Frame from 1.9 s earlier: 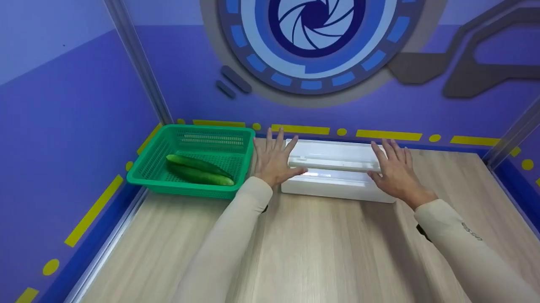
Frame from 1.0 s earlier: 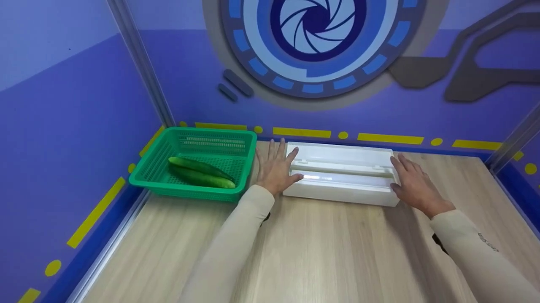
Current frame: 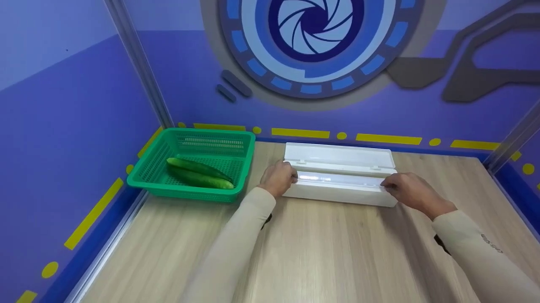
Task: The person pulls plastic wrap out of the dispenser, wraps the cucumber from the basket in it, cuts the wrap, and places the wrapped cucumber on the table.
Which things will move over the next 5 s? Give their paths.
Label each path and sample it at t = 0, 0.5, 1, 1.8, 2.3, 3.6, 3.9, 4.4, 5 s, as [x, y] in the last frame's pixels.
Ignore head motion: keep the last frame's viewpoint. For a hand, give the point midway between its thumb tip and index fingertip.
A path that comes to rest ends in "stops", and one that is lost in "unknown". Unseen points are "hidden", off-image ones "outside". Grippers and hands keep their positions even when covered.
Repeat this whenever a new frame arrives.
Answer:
clear plastic wrap sheet: hidden hidden hidden [339, 179] [340, 179] [344, 169] [345, 165] [346, 161] [348, 160]
left hand: [298, 183] [297, 180] [297, 175] [299, 175] [300, 176] [298, 160] [297, 153] [295, 144] [294, 142]
right hand: [386, 192] [386, 190] [385, 177] [386, 184] [386, 183] [402, 168] [407, 165] [416, 156] [429, 156]

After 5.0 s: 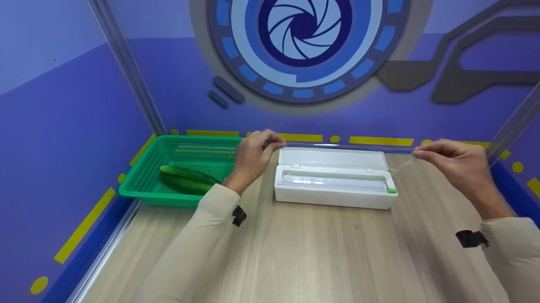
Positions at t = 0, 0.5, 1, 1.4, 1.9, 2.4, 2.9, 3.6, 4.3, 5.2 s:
clear plastic wrap sheet: [341, 163] [345, 179] [344, 208] [341, 223] [337, 230] [335, 233] stops
left hand: [287, 147] [288, 178] [289, 218] [291, 240] [288, 256] [291, 260] [293, 251] [295, 253] [294, 253] [237, 181]
right hand: [420, 157] [420, 193] [414, 231] [403, 253] [394, 268] [390, 271] [385, 262] [380, 255] stops

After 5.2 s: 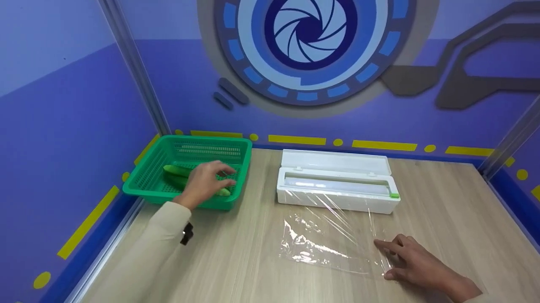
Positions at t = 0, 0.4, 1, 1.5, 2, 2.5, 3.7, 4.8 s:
green cucumber: [196, 187] [196, 187] [198, 188] [198, 187] [198, 188] [197, 187] [204, 167] [271, 177]
left hand: [240, 182] [222, 179] [210, 182] [206, 190] [208, 188] [209, 189] [220, 167] [285, 181]

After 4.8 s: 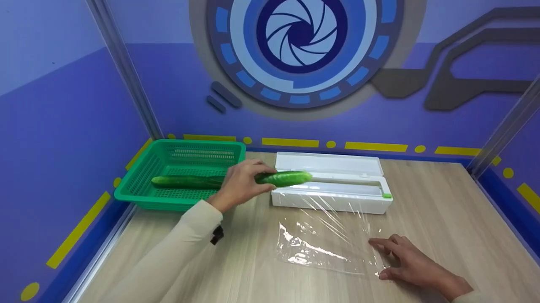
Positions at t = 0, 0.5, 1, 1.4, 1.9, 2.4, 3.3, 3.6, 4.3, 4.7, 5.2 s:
green cucumber: [266, 179] [291, 203] [317, 228] [329, 235] [332, 242] [331, 247] stops
left hand: [279, 183] [307, 209] [334, 234] [343, 241] [348, 248] stops
right hand: [376, 259] [376, 255] [376, 254] [376, 254] [376, 254] [377, 254] [377, 253] [384, 252] [390, 273] [388, 262] [394, 262]

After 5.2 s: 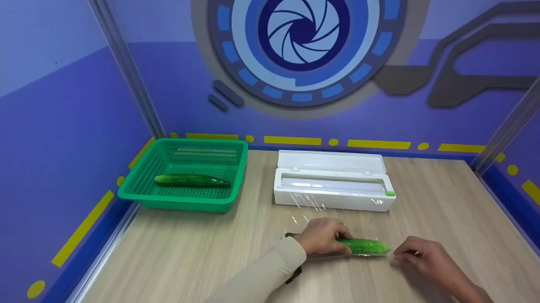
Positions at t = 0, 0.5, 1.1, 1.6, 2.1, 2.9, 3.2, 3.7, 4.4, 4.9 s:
left hand: [353, 249] [353, 249] [354, 250] [354, 250] [355, 250] [310, 261] [292, 268] [289, 255] [294, 238] [293, 230]
right hand: [397, 259] [390, 239] [382, 244] [385, 248] [377, 252] stops

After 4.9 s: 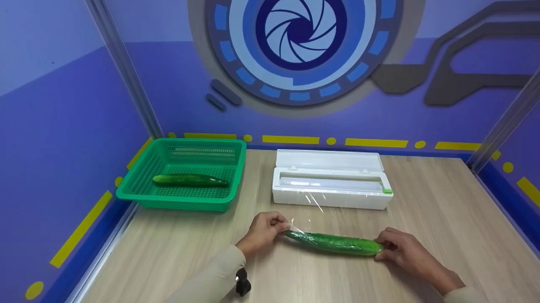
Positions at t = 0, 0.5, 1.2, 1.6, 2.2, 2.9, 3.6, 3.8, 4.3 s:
left hand: [291, 229] [293, 233] [293, 236] [290, 234] [292, 238] stops

